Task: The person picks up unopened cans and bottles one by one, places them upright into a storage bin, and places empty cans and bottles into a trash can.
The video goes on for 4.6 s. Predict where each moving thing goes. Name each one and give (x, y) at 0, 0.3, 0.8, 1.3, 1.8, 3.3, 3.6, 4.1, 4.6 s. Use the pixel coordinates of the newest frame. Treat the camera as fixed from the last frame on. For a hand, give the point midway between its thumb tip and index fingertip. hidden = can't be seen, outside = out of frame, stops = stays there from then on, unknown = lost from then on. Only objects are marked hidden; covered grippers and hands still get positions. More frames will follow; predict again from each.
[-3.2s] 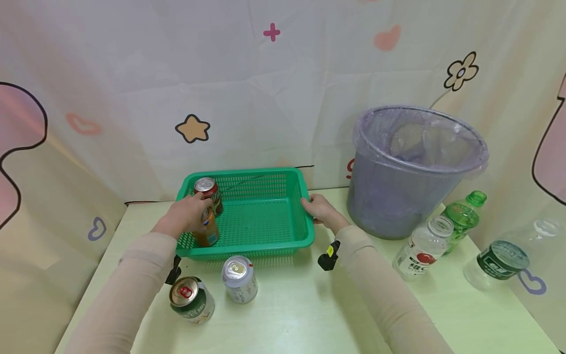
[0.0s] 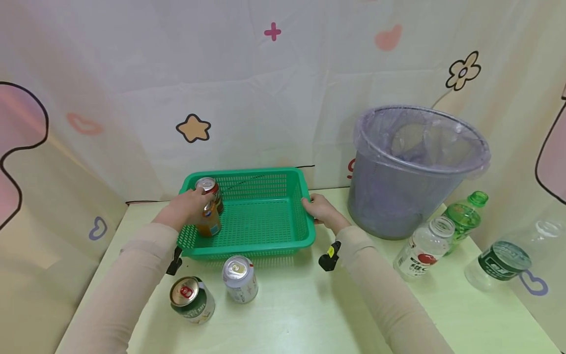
left hand: (219, 207) (219, 208) (213, 213) (212, 222) (217, 235) (213, 281) (214, 286) (213, 291) (212, 291)

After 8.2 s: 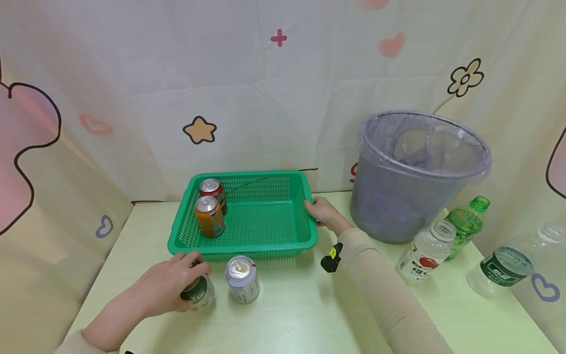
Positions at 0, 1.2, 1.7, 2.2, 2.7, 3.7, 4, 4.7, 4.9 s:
green and white can: (196, 288) (187, 275) (185, 260) (186, 242) (192, 232) (198, 223) (201, 223) (204, 227) (204, 228)
left hand: (209, 283) (198, 268) (195, 253) (195, 237) (201, 226) (208, 216) (212, 218) (214, 223) (214, 225)

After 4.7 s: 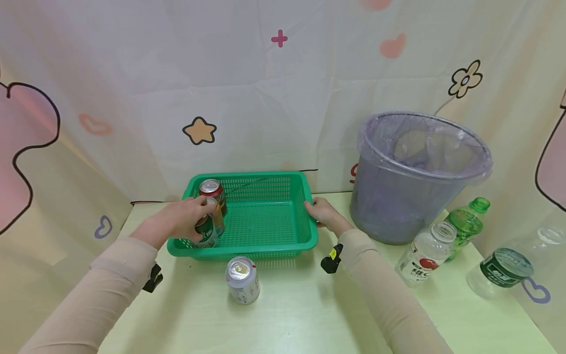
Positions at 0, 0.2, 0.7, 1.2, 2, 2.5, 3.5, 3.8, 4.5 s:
left hand: (214, 224) (214, 226) (214, 228) (216, 230) (219, 230) (217, 228) (216, 226) (215, 226) (224, 233)

